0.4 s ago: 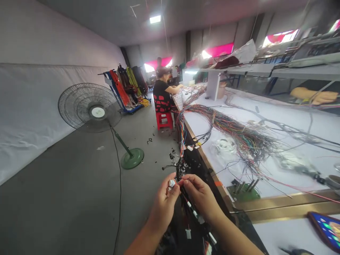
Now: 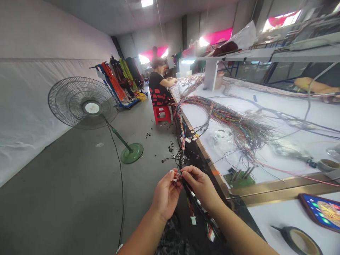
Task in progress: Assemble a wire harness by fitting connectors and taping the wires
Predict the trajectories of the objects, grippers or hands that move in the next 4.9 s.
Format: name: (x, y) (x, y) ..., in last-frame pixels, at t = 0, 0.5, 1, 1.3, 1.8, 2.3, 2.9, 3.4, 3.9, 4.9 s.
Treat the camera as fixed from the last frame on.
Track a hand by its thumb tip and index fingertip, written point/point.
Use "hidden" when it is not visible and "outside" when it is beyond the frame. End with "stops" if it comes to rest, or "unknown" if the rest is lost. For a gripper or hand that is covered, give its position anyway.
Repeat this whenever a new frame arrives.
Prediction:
small white plastic connector: (171, 172) (171, 174) (174, 172) (175, 168) (175, 171) (174, 174) (174, 176) stops
left hand: (173, 173)/(176, 172) (171, 173)/(175, 174) (175, 173)/(177, 171) (175, 170)/(177, 166) (176, 172)/(178, 168) (175, 176)/(176, 172) (174, 176)/(176, 175) (177, 180)/(177, 174) (172, 177)/(176, 181) (173, 179)/(175, 178)
right hand: (183, 173)/(183, 174) (180, 179)/(178, 179) (183, 175)/(182, 179) (183, 171)/(183, 170) (182, 177)/(184, 180) (182, 179)/(185, 183) (185, 180)/(185, 182) (184, 181)/(184, 183) stops

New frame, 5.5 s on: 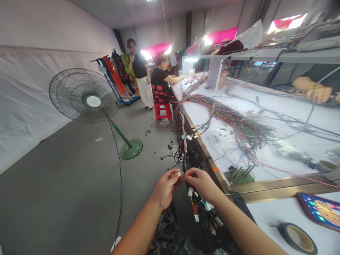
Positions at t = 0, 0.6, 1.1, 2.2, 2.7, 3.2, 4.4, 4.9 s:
left hand: (179, 175)/(179, 172) (178, 175)/(179, 172) (178, 175)/(178, 172) (180, 175)/(180, 176) stops
right hand: (185, 176)/(186, 179) (184, 176)/(185, 175) (187, 177)/(187, 179) (185, 179)/(184, 182) (187, 181)/(185, 183) (187, 182)/(184, 182) (189, 177)/(189, 179) (188, 180)/(189, 183)

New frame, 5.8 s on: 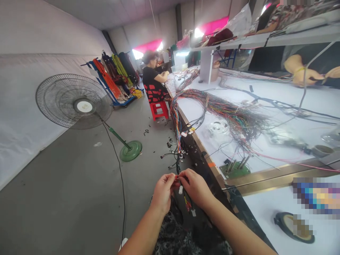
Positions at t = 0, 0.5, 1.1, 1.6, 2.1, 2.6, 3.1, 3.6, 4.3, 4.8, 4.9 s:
wire harness with white connectors: (178, 166) (180, 166) (180, 165) (182, 157) (184, 163) (182, 164) (183, 164) (183, 163) (185, 162) stops
small white plastic connector: hidden hidden hidden (167, 171) (187, 186) (188, 186) (192, 183) (191, 182) (195, 156) (192, 162) (190, 163)
left hand: (174, 174)/(175, 178) (177, 174)/(177, 177) (178, 173)/(178, 177) (168, 169)/(167, 167) (189, 187)/(193, 186) (191, 189)/(193, 186) (192, 187)/(195, 183) (192, 185)/(193, 182) (182, 174)/(175, 160) (210, 194)/(208, 187) (209, 194)/(206, 186)
right hand: (181, 177)/(180, 180) (183, 179)/(183, 181) (182, 176)/(182, 181) (176, 177)/(178, 178) (184, 184)/(179, 183) (184, 185)/(178, 183) (186, 185)/(176, 182) (187, 183)/(178, 182) (189, 166)/(181, 166) (189, 165)/(183, 171) (188, 167)/(182, 171)

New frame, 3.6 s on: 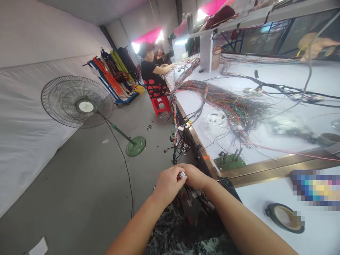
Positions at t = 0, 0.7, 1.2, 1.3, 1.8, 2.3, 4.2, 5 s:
wire harness with white connectors: (175, 157) (178, 156) (178, 155) (177, 155) (177, 154) (178, 155) (181, 165) (167, 170)
small white plastic connector: (182, 175) (187, 150) (184, 156) (182, 157) (178, 160) (182, 163) hidden hidden
left hand: (183, 178)/(185, 175) (170, 168)/(162, 155) (198, 186)/(197, 179) (197, 186)/(195, 178) (195, 186)/(193, 179) (174, 168)/(177, 166) (199, 208)/(205, 206) (174, 202)/(178, 208)
right hand: (180, 176)/(171, 175) (180, 159)/(175, 160) (179, 159)/(176, 164) (179, 160)/(176, 165) (175, 164)/(175, 164) (177, 162)/(176, 160) unknown

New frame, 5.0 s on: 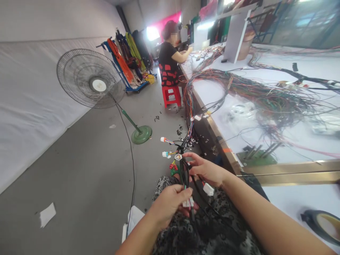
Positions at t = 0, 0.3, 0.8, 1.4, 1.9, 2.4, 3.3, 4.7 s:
wire harness with white connectors: (183, 154) (179, 158) (183, 157) (186, 160) (187, 157) (188, 158) (191, 154) (184, 155)
left hand: (192, 188)/(193, 195) (176, 181)/(179, 177) (194, 185)/(195, 185) (194, 188)/(193, 180) (195, 186)/(196, 182) (193, 187)/(188, 175) (224, 246)/(220, 241) (186, 176)/(188, 169)
right hand: (191, 174)/(183, 157) (188, 182)/(177, 169) (187, 183)/(180, 177) (192, 184)/(184, 178) (192, 183)/(185, 177) (191, 180)/(185, 174) (186, 161)/(184, 160) (190, 176)/(180, 175)

